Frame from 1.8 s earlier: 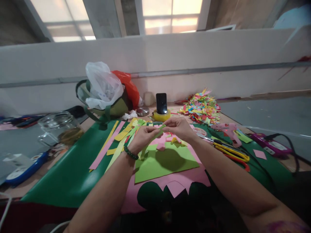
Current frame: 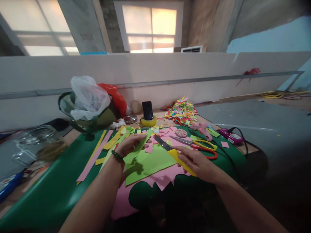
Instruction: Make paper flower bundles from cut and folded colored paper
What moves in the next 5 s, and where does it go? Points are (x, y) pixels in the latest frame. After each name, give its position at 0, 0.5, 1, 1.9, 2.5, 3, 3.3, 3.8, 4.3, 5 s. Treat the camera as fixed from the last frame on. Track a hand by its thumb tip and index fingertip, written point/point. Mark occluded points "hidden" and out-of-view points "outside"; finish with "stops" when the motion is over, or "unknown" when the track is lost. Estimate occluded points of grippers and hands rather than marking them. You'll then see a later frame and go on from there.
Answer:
long green paper strip: (142, 144) (142, 144) (142, 144) (144, 147) (143, 142) (143, 139) (144, 136) (141, 132) (156, 126) (139, 122)
yellow utility knife: (174, 154) (173, 154) (173, 154) (172, 146) (186, 139) (192, 140) stops
left hand: (147, 135)/(148, 138) (148, 137)/(148, 139) (148, 138)/(148, 140) (154, 140)/(152, 144) (146, 132)/(146, 130) (146, 131)/(140, 132) (142, 129)/(140, 132) (141, 131)/(146, 129) (148, 137)/(148, 136) (144, 129)/(141, 130)
right hand: (177, 155)/(169, 149) (175, 154)/(166, 147) (176, 153)/(168, 148) (177, 148)/(170, 141) (180, 138)/(180, 136) (144, 138)/(140, 140) (147, 137)/(142, 140) (157, 124)/(154, 125) (153, 124)/(155, 126) (150, 127)/(149, 131)

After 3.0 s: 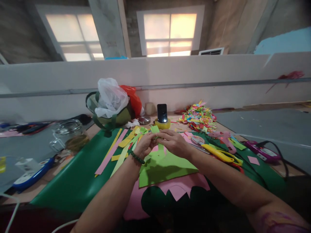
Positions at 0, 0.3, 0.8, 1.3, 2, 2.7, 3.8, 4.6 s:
long green paper strip: (158, 141) (160, 138) (157, 134) (173, 130) (156, 123) (149, 126) (157, 125) (171, 127)
left hand: (161, 133)/(156, 134) (157, 131)/(156, 133) (157, 132)/(162, 132) (163, 140)/(163, 138) (160, 131)/(157, 132) (153, 130)/(153, 130) (164, 132)/(162, 133) (168, 140)/(167, 142)
right hand: (160, 141)/(156, 142) (163, 140)/(157, 142) (174, 127)/(171, 128) (171, 127)/(171, 129) (166, 130)/(165, 134) (166, 138)/(162, 137) (162, 137)/(158, 135) (167, 132)/(168, 126)

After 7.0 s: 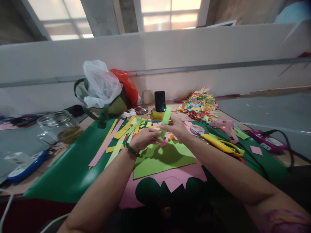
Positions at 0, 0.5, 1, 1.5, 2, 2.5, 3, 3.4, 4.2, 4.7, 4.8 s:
long green paper strip: (165, 122) (165, 122) (165, 122) (163, 126) (164, 126) (165, 128) (164, 127) (165, 125) (171, 126) stops
yellow utility knife: (212, 140) (212, 140) (212, 140) (211, 139) (210, 138) (210, 129) (213, 133) stops
scissors with red and yellow handles: (220, 148) (220, 148) (220, 148) (220, 148) (220, 148) (220, 148) (263, 144) (240, 147) (196, 153) stops
left hand: (164, 132)/(162, 136) (166, 133)/(160, 136) (166, 134)/(163, 136) (167, 134)/(163, 137) (167, 136)/(160, 139) (166, 137)/(162, 137) (167, 137)/(162, 138) (167, 137)/(162, 139) (169, 138)/(166, 142) stops
right hand: (159, 127)/(161, 121) (158, 126)/(162, 121) (158, 125)/(163, 120) (171, 115)/(171, 110) (221, 145)/(221, 144) (221, 140)/(217, 139) (244, 146)/(241, 132) unknown

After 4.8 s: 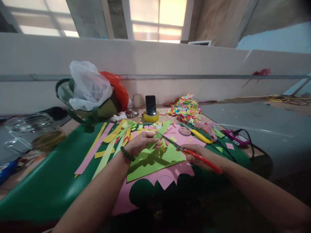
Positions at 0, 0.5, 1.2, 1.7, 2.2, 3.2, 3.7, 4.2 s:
long green paper strip: (164, 129) hidden hidden hidden hidden (153, 137) stops
short green paper piece: hidden (145, 134) (148, 126) (181, 114) (169, 157) (172, 160) (174, 161) (173, 165)
scissors with red and yellow handles: (185, 151) (196, 134) (197, 137) stops
pink hot glue gun: (207, 128) (207, 128) (207, 128) (207, 128) (207, 128) (210, 123) (204, 135) (195, 157)
left hand: (162, 140)/(159, 144) (153, 129)/(149, 130) (156, 131)/(150, 132) (149, 126)/(146, 130) (154, 148)/(163, 143) (169, 177)/(168, 162) (175, 182)/(170, 161) (173, 179)/(170, 163)
right hand: (182, 157)/(177, 156) (196, 136)/(194, 131) (149, 130)/(148, 120) (177, 117)/(175, 119) (171, 154)/(169, 157) (208, 126)/(210, 128) unknown

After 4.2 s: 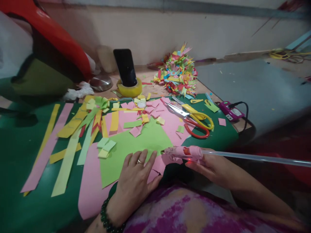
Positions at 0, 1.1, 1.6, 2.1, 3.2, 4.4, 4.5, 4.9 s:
short green paper piece: (158, 154) (158, 148) (150, 147) (147, 146) (153, 130) (155, 138) (154, 139) (153, 131)
pink hot glue gun: (186, 154) (198, 146) (227, 92) (216, 101) (216, 104) stops
left hand: (159, 170)/(155, 153) (159, 171)/(157, 145) (144, 149)/(149, 148) (150, 145)/(147, 151) (153, 134)/(152, 133) (156, 142)/(157, 147) (155, 142)/(156, 148) (156, 144)/(152, 131)
right hand: (184, 162)/(177, 160) (195, 156)/(187, 154) (218, 99)/(224, 106) (213, 114)/(219, 117) (154, 132)/(162, 133) (154, 138)/(158, 127) (154, 138)/(158, 127) (154, 135)/(155, 125)

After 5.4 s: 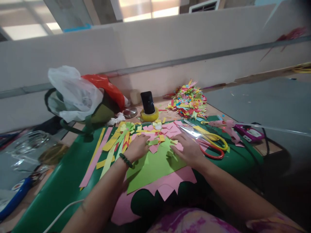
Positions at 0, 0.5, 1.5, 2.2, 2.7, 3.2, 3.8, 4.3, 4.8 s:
long green paper strip: (153, 142) (151, 142) (141, 133) (159, 168) (161, 169) (160, 170) (159, 171) (153, 170) (152, 148)
pink hot glue gun: (226, 125) (226, 125) (226, 125) (224, 124) (189, 160) (178, 161) (174, 160) (233, 122) (222, 124)
left hand: (148, 145)/(151, 139) (148, 147)/(148, 145) (148, 134)/(142, 138) (161, 163)/(158, 165) (156, 165)/(156, 167) (155, 165)/(156, 166) (156, 166)/(156, 165) (158, 162)/(157, 158) (154, 148)/(148, 149)
right hand: (172, 145)/(170, 141) (176, 142)/(174, 143) (182, 136)/(178, 130) (221, 128)/(226, 131) (188, 167)/(193, 174) (178, 166)/(174, 169) (177, 166)/(177, 171) (224, 125)/(227, 131) (222, 133)/(229, 140)

